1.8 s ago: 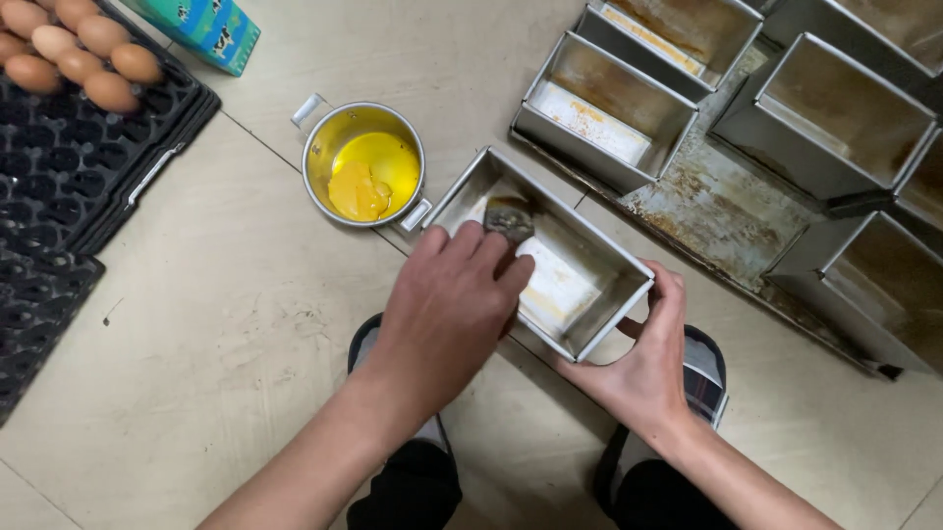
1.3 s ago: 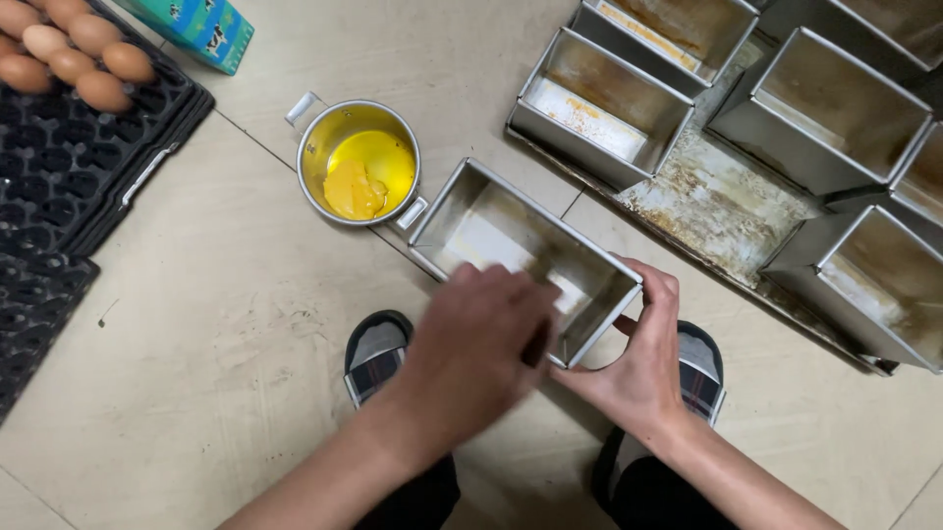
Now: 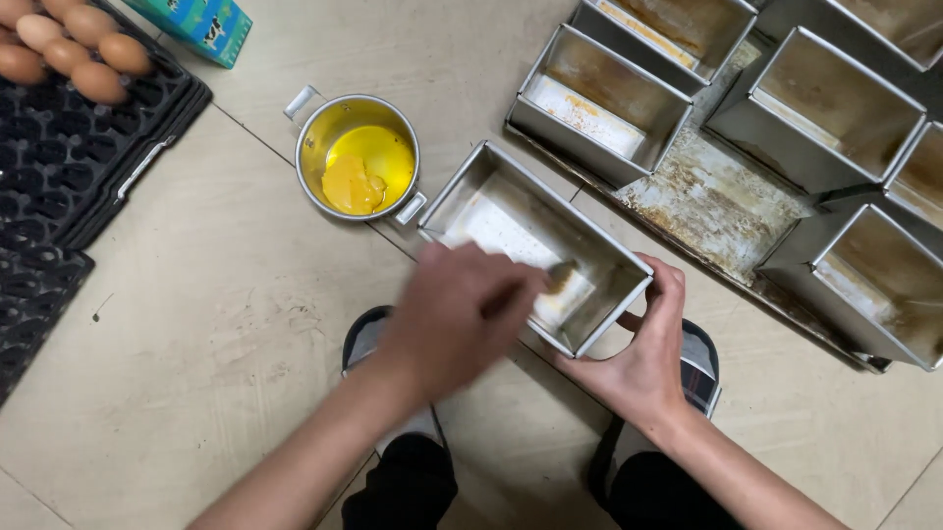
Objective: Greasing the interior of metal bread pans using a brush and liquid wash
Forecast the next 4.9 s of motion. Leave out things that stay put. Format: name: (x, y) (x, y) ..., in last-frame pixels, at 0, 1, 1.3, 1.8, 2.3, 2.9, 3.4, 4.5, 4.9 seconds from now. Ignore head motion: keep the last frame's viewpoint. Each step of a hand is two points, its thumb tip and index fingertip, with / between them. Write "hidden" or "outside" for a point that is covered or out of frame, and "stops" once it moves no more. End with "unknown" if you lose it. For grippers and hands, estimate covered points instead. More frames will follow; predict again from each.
metal bread pan: (536, 249) (539, 248) (535, 252) (538, 251) (533, 248) (527, 256) (517, 263) (538, 256) (545, 258)
pastry brush: (536, 286) (563, 290) (557, 302) (529, 280) (491, 209) (534, 294) (483, 273) (303, 103) (362, 173)
left hand: (536, 293)/(540, 289) (570, 315)/(571, 304) (571, 323)/(565, 328) (528, 285)/(545, 280) (496, 262)/(498, 246) (533, 298)/(544, 292) (485, 280)/(500, 268) (302, 119)/(308, 102) (365, 165)/(379, 152)
right hand: (559, 346)/(643, 256) (569, 327)/(648, 258) (570, 330)/(644, 255) (554, 349)/(641, 248) (547, 345)/(645, 258) (556, 355)/(640, 251) (552, 359)/(621, 250) (559, 344)/(638, 247) (572, 339)/(636, 233)

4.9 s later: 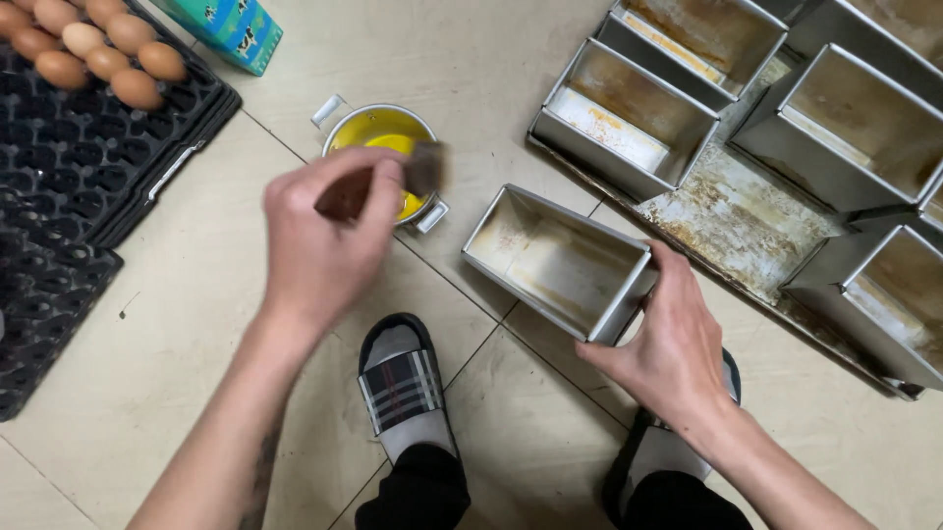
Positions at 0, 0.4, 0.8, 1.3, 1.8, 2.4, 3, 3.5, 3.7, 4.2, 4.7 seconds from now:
metal bread pan: (561, 265) (557, 279) (575, 278) (557, 289) (562, 282) (555, 274) (551, 260) (573, 248) (558, 247) (591, 242) (581, 241)
pastry brush: (387, 180) (481, 256) (483, 259) (517, 268) (523, 271) (537, 303) (522, 291) (479, 249) (527, 259) (473, 227) (537, 261)
left hand: (392, 172)/(405, 159) (499, 231)/(499, 240) (502, 231)/(503, 235) (536, 252)/(532, 263) (538, 260)/(530, 280) (531, 304)/(538, 299) (530, 286)/(526, 281) (496, 240)/(501, 243) (536, 248)/(520, 262) (490, 209)/(492, 209) (555, 236)/(557, 236)
right hand: (587, 347)/(655, 242) (577, 374)/(643, 229) (586, 367)/(661, 223) (577, 387)/(637, 229) (590, 367)/(638, 219) (588, 365)/(610, 222) (598, 363)/(618, 212) (600, 330)/(674, 197) (593, 354)/(652, 201) (611, 332)/(691, 190) (594, 328)/(702, 200)

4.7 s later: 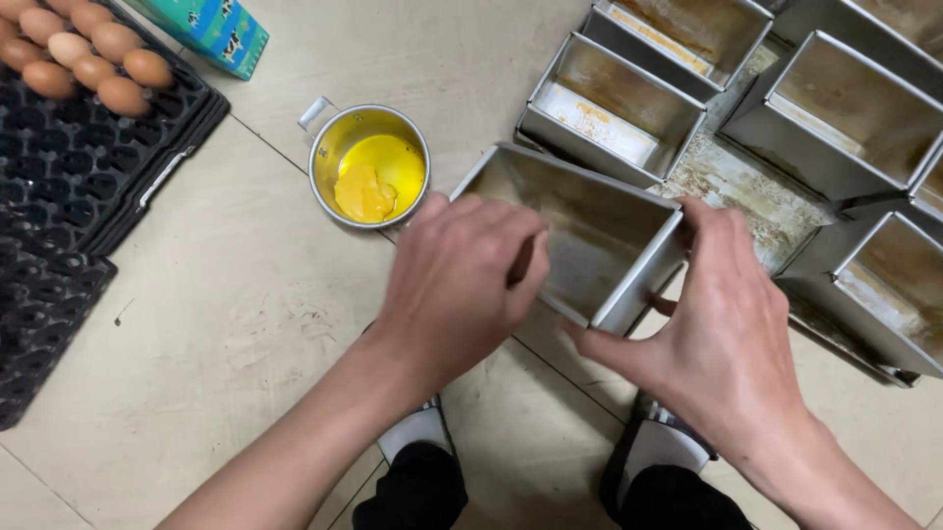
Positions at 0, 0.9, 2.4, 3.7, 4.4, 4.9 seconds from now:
metal bread pan: (569, 240) (575, 252) (699, 117) (611, 152) (620, 150) (601, 153)
pastry brush: (522, 261) (468, 209) (757, 306) (667, 321) (650, 284) (614, 228)
left hand: (539, 236)/(542, 235) (492, 182)/(504, 179) (728, 435)/(776, 331) (685, 285)/(655, 311) (682, 278)/(643, 327) (647, 211)/(621, 250)
right hand: (582, 328)/(689, 198) (585, 341)/(681, 214) (657, 254)/(836, 246) (690, 262)/(770, 247) (684, 245)/(774, 234) (605, 280)/(772, 247)

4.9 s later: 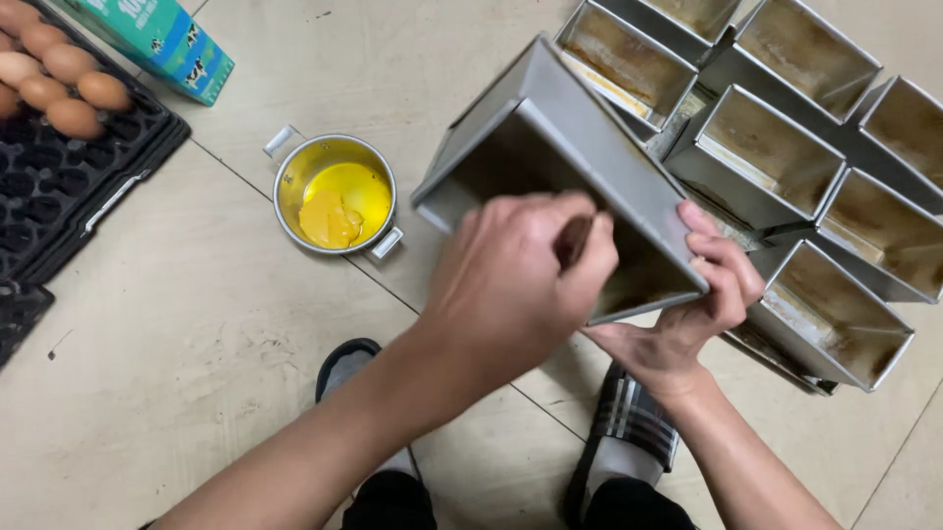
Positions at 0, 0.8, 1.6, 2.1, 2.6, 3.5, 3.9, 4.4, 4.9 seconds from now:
metal bread pan: (557, 180) (588, 168) (545, 228) (541, 233) (527, 252) (494, 246) (502, 244) (499, 244) (517, 239)
pastry brush: (569, 244) (641, 304) (343, 179) (267, 122) (411, 260) (538, 305) (537, 322) (534, 296) (512, 327)
left hand: (596, 229)/(575, 265) (622, 376)/(657, 325) (353, 172)/(352, 169) (252, 136)/(264, 117) (420, 286)/(456, 236) (527, 338)/(526, 332) (517, 388)/(534, 369) (522, 334)/(537, 320) (490, 381)/(525, 363)
right hand: (563, 296)/(703, 263) (607, 282)/(698, 239) (552, 319)/(637, 253) (549, 319)/(632, 252) (569, 335)/(613, 227) (544, 341)/(600, 252) (547, 335)/(605, 245) (543, 339)/(604, 254) (558, 322)/(616, 241)

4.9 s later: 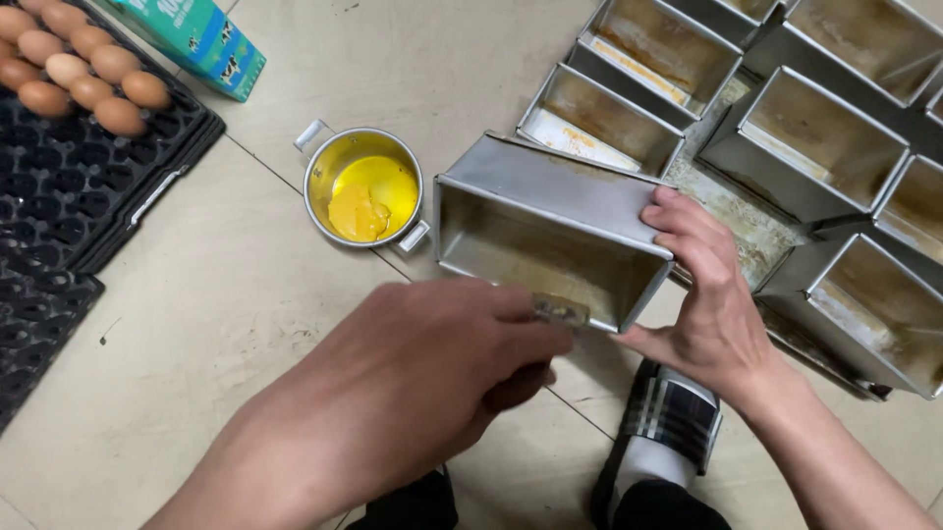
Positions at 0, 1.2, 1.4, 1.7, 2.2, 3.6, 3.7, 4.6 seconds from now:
metal bread pan: (553, 233) (567, 265) (581, 241) (630, 201) (547, 281) (682, 100) (697, 136) (749, 134)
pastry brush: (551, 324) (336, 158) (292, 109) (344, 189) (536, 329) (617, 290) (616, 289) (723, 298)
left hand: (529, 378)/(565, 360) (334, 153)/(340, 147) (293, 147)/(285, 117) (341, 199)/(342, 184) (504, 383)/(542, 365) (574, 407)/(623, 309) (571, 407)/(634, 309) (669, 392)/(708, 333)
right hand: (595, 316)/(658, 233) (600, 357)/(672, 250) (606, 336)/(691, 237) (662, 312)/(756, 175) (611, 385)/(664, 246) (768, 262)/outside (772, 294)/outside (861, 237)/outside

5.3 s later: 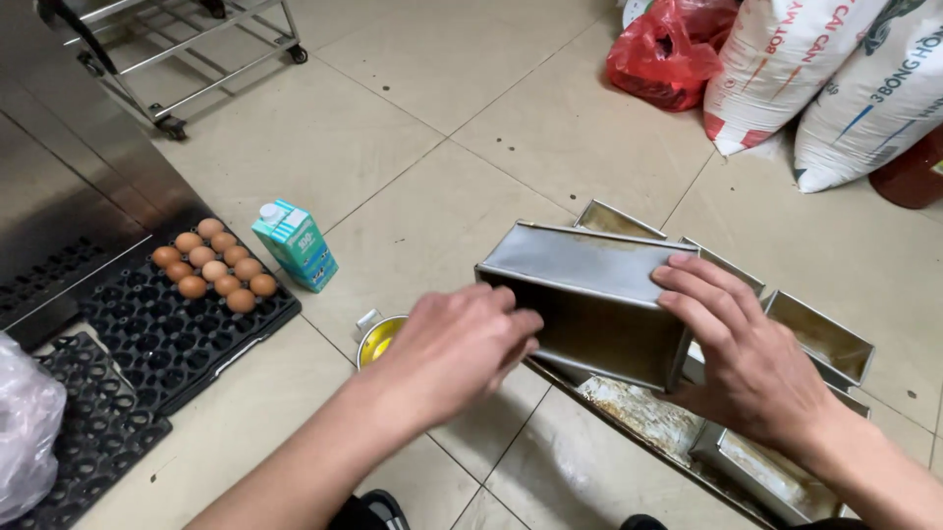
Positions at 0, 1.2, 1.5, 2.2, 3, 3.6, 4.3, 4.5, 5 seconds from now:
metal bread pan: (586, 305) (569, 306) (579, 309) (600, 301) (564, 306) (583, 291) (562, 299) (590, 289) (590, 287)
pastry brush: hidden hidden (525, 318) (533, 364) (570, 336) (594, 389) (587, 365) (570, 345) (523, 315)
left hand: (524, 339)/(518, 336) (541, 340)/(519, 340) (525, 342)/(519, 336) (514, 372)/(516, 376) (560, 372)/(561, 360) (591, 420)/(588, 410) (569, 400)/(575, 387) (570, 371)/(579, 349) (524, 331)/(530, 313)
right hand: (664, 381)/(660, 289) (652, 375)/(631, 288) (656, 388)/(648, 270) (659, 367)/(663, 272) (641, 370)/(638, 282) (652, 351)/(647, 263) (638, 360)/(648, 275) (660, 356)/(667, 263) (658, 349)/(679, 268)

